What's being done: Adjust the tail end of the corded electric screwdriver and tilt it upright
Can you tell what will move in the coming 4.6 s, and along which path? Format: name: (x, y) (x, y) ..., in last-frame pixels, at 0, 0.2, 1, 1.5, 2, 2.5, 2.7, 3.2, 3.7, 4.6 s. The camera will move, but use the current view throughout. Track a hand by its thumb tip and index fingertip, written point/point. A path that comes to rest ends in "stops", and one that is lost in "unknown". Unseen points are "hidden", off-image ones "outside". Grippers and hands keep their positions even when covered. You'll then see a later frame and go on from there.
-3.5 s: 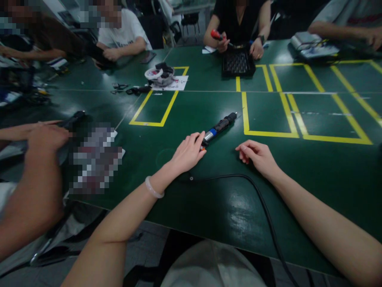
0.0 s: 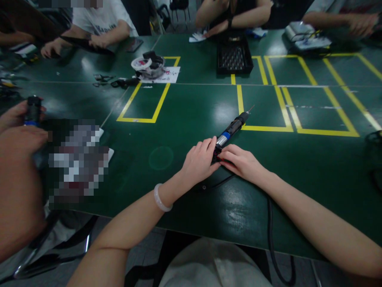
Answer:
black and blue corded electric screwdriver: (227, 136) (226, 136) (227, 135) (185, 121) (143, 107) (139, 105) (138, 105) (153, 112) (202, 130) (229, 137)
left hand: (219, 162)/(217, 139) (219, 162)/(217, 139) (218, 157)/(217, 137) (180, 139)/(174, 123) (145, 122)/(135, 111) (145, 121)/(131, 109) (145, 122)/(132, 110) (154, 125)/(147, 118) (198, 148)/(195, 133) (221, 165)/(220, 140)
right hand: (222, 163)/(219, 161) (223, 163)/(219, 163) (229, 154)/(223, 150) (234, 144)/(230, 145) (232, 147)/(228, 149) (231, 147)/(228, 149) (230, 147)/(227, 149) (229, 148)/(226, 150) (227, 149)/(227, 151) (225, 153)/(232, 159)

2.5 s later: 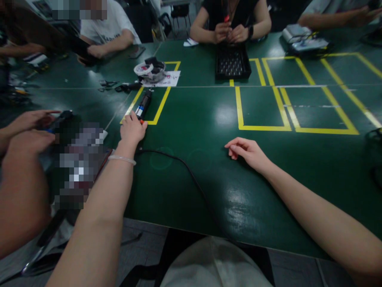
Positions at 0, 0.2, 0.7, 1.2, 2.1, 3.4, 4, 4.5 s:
black and blue corded electric screwdriver: (141, 108) (141, 108) (154, 114) (201, 130) (227, 136) (226, 137) (217, 133) (173, 120)
left hand: (147, 123)/(133, 111) (147, 124)/(134, 112) (155, 127)/(149, 120) (197, 147)/(194, 134) (220, 164)/(218, 140) (222, 163)/(217, 140) (210, 154)/(207, 134) (170, 136)/(163, 122)
right hand: (228, 146)/(226, 149) (228, 146)/(225, 149) (227, 146)/(224, 149) (225, 148)/(226, 151) (223, 152)/(230, 157) (224, 163)/(219, 161) (228, 152)/(225, 151) (229, 149)/(226, 151)

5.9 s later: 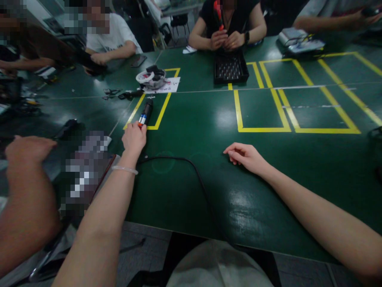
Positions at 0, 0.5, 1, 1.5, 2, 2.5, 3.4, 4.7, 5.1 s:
black and blue corded electric screwdriver: (144, 116) (182, 127) (218, 136) (222, 139) (222, 138) (222, 139) (217, 138) (153, 114) (152, 113)
left hand: (145, 126)/(140, 124) (182, 142)/(177, 133) (214, 155)/(212, 140) (219, 163)/(215, 142) (218, 163)/(214, 142) (217, 164)/(214, 142) (212, 159)/(208, 140) (155, 129)/(144, 118) (150, 123)/(147, 121)
right hand: (227, 153)/(224, 155) (227, 152)/(230, 160) (221, 159)/(215, 151) (219, 155)/(224, 159) (219, 156)/(223, 156) (221, 167)/(216, 165) (229, 148)/(231, 154) (228, 151)/(229, 156) (227, 151)/(228, 156)

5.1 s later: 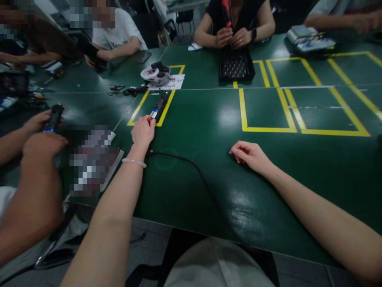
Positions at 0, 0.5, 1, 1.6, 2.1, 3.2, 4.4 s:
black and blue corded electric screwdriver: (156, 110) (180, 121) (220, 134) (229, 136) (229, 137) (175, 121) (153, 111)
left hand: (153, 120)/(151, 118) (178, 133)/(174, 127) (216, 151)/(212, 138) (222, 163)/(221, 140) (222, 165)/(221, 140) (170, 135)/(164, 123) (153, 122)/(149, 118)
right hand: (231, 150)/(231, 155) (229, 148)/(232, 155) (225, 156)/(220, 149) (224, 150)/(230, 155) (223, 163)/(219, 161) (233, 147)/(231, 151) (232, 149)/(229, 152)

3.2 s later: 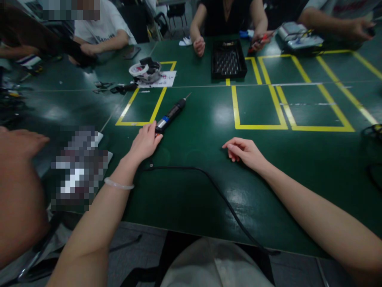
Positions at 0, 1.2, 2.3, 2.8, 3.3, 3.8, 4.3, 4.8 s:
black and blue corded electric screwdriver: (167, 120) (143, 110) (226, 137) (224, 137) (225, 138) (225, 137) (190, 124) (143, 108)
left hand: (161, 135)/(155, 122) (143, 121)/(138, 117) (217, 158)/(217, 139) (216, 162)/(216, 140) (219, 165)/(215, 140) (215, 158)/(214, 139) (183, 142)/(180, 125) (146, 123)/(137, 112)
right hand: (226, 145)/(223, 150) (224, 147)/(222, 151) (217, 158)/(218, 157) (217, 153)/(221, 154) (218, 166)/(214, 163) (228, 143)/(225, 147) (232, 137)/(230, 144) (229, 139)/(228, 146)

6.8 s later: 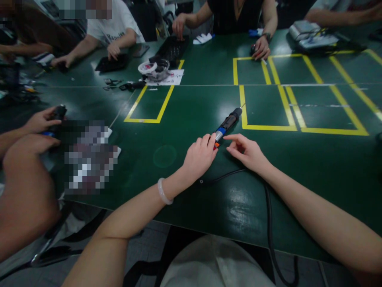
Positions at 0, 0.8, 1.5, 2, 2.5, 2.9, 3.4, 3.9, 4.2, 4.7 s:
black and blue corded electric screwdriver: (222, 131) (229, 133) (229, 133) (229, 134) (228, 133) (188, 119) (148, 104) (147, 105) (153, 107) (191, 123)
left hand: (215, 150)/(215, 135) (221, 159)/(220, 137) (221, 160)/(219, 136) (222, 162)/(218, 137) (218, 153)/(217, 133) (184, 136)/(179, 120) (150, 118)/(141, 112) (150, 116)/(142, 112) (153, 118)/(148, 116) (189, 139)/(184, 130)
right hand: (227, 149)/(223, 142) (221, 150)/(227, 154) (223, 159)/(221, 157) (223, 160)/(220, 157) (235, 146)/(230, 143) (235, 144)/(231, 142) (233, 146)/(229, 147) (232, 147)/(227, 149) (231, 147)/(227, 149) (230, 145)/(232, 153)

